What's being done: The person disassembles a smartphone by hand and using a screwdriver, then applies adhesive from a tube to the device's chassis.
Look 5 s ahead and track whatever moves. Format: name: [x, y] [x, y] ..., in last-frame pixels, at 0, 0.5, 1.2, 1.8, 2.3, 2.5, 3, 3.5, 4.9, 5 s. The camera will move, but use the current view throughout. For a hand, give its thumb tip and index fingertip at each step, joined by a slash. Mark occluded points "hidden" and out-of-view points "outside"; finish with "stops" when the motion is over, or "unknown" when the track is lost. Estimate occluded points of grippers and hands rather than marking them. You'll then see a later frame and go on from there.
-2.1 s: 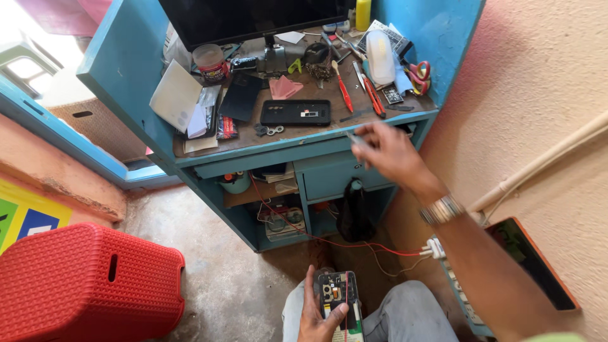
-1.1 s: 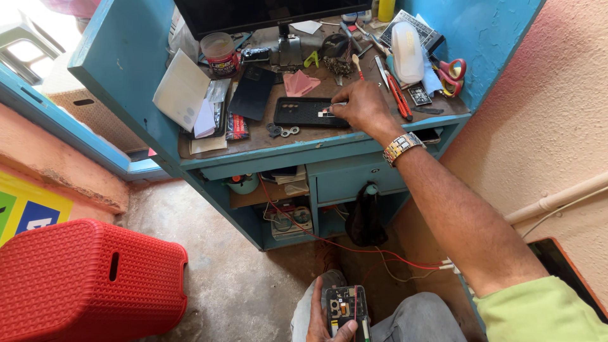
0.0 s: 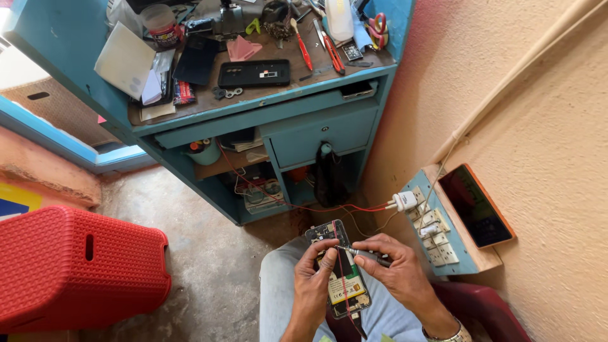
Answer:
opened smartphone with red rubber band: [338, 270] [336, 273] [332, 273] [330, 277] [331, 279] [331, 279] [328, 273] [325, 267] [322, 258] [322, 257]
small grey screwdriver: [366, 255] [366, 261] [361, 264] [360, 257] [353, 257] [353, 257] [353, 256] [351, 255] [349, 249] [349, 248]
left hand: [334, 251]/[337, 243] [326, 252]/[334, 253] [327, 255]/[333, 255] [329, 261]/[332, 257] [333, 265]/[336, 261] [334, 264]/[337, 260] [332, 266]/[336, 259] [327, 266]/[333, 257] stops
right hand: [358, 262]/[354, 248] [357, 267]/[356, 254] [354, 271]/[353, 255] [355, 262]/[357, 246] [347, 259]/[347, 245] [346, 259]/[347, 245] [345, 258]/[349, 244] [343, 258]/[347, 241] [341, 249]/[344, 227] [341, 245]/[343, 229]

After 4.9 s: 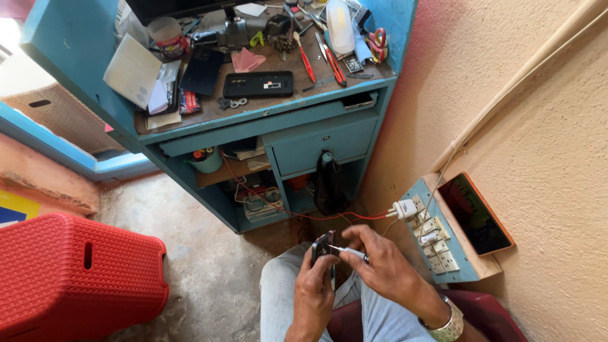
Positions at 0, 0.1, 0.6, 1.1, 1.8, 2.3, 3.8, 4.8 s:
opened smartphone with red rubber band: [325, 262] [325, 262] [323, 259] [319, 257] [320, 257] [314, 260] [332, 237] [328, 245]
small grey screwdriver: [352, 253] [352, 252] [348, 249] [346, 246] [345, 244] [365, 185] [314, 76] [314, 76]
left hand: [326, 269]/[335, 258] [325, 269]/[336, 257] [324, 267]/[333, 255] [323, 263]/[330, 254] [322, 263]/[331, 253] [311, 246]/[281, 214] [320, 225]/[325, 209] [312, 235]/[318, 224]
right hand: [344, 253]/[347, 232] [344, 249]/[346, 234] [343, 249]/[344, 225] [339, 243]/[342, 219] [336, 243]/[338, 226] [365, 195]/[367, 187] [345, 253]/[328, 254] [348, 256]/[346, 236]

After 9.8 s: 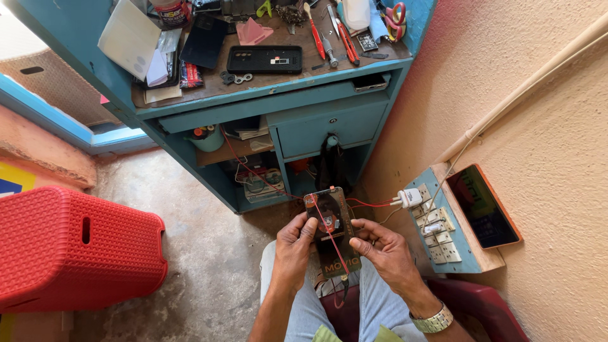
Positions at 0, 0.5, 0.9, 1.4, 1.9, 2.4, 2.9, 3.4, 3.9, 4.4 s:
opened smartphone with red rubber band: [333, 233] [333, 233] [334, 233] [326, 220] [329, 81] [300, 56] [296, 55] stops
dark phone back panel: [203, 41] [203, 41] [203, 41] [203, 41] [203, 41] [212, 40] [205, 30] [237, 74] [267, 107] [320, 199]
red charging cable: [363, 202] [363, 203] [363, 203] [364, 204] [336, 200] [300, 161] [306, 152] [319, 152] [313, 150] [313, 150]
left hand: [314, 219]/[325, 214] [315, 220]/[325, 214] [316, 220]/[327, 213] [306, 206]/[316, 199] [251, 149]/[256, 142] [216, 60]/[182, 32] [194, 38]/[184, 26] [239, 105]/[238, 94] [267, 146]/[271, 130] [297, 203]/[293, 198]
right hand: [353, 243]/[351, 223] [354, 243]/[351, 223] [355, 244]/[353, 223] [356, 242]/[345, 229] [353, 100]/[343, 100] [318, 67]/[315, 73] [307, 60]/[321, 67] [307, 56]/[325, 62] [316, 53]/[319, 80] [342, 177]/[333, 175]

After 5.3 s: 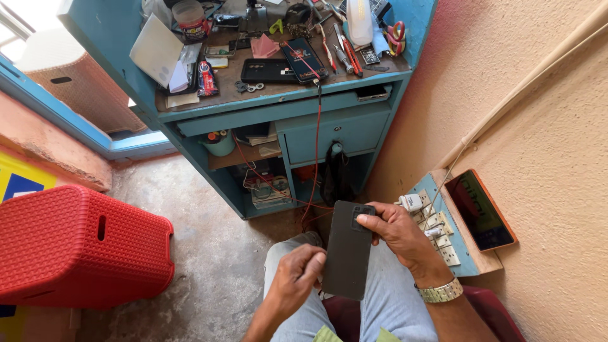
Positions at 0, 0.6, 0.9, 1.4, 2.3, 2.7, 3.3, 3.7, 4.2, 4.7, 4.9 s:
dark phone back panel: [349, 250] [345, 265] [343, 271] [341, 274] [346, 276] [353, 257] stops
left hand: [321, 256]/[324, 258] [323, 265]/[321, 265] [317, 239]/[323, 242] [320, 245]/[316, 245] [312, 248]/[311, 254] [320, 230]/[321, 242] [333, 232]/[334, 241] [331, 235]/[332, 232] [332, 237]/[328, 238] [324, 232]/[326, 238] [331, 231]/[329, 234]
right hand: [361, 218]/[352, 218] [349, 238]/[347, 243] [349, 241]/[345, 245] [342, 252]/[342, 253] [353, 253]/[351, 255] [367, 226]/[356, 227] [361, 230]/[357, 236] [362, 229]/[357, 232] [355, 236]/[360, 245] [362, 229]/[361, 237] [358, 232]/[358, 238]

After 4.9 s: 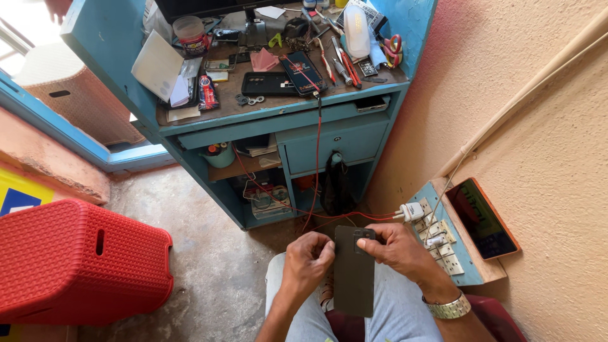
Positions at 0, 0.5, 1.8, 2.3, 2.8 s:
dark phone back panel: [354, 271] [350, 271] [361, 266] [339, 246] [337, 250]
left hand: [331, 243]/[329, 246] [331, 247]/[325, 248] [306, 239]/[303, 242] [301, 224]/[315, 226] [304, 241]/[311, 229]
right hand: [359, 243]/[358, 250] [353, 250]/[356, 256] [359, 238]/[357, 245] [346, 229]/[336, 231] [340, 233]/[339, 237]

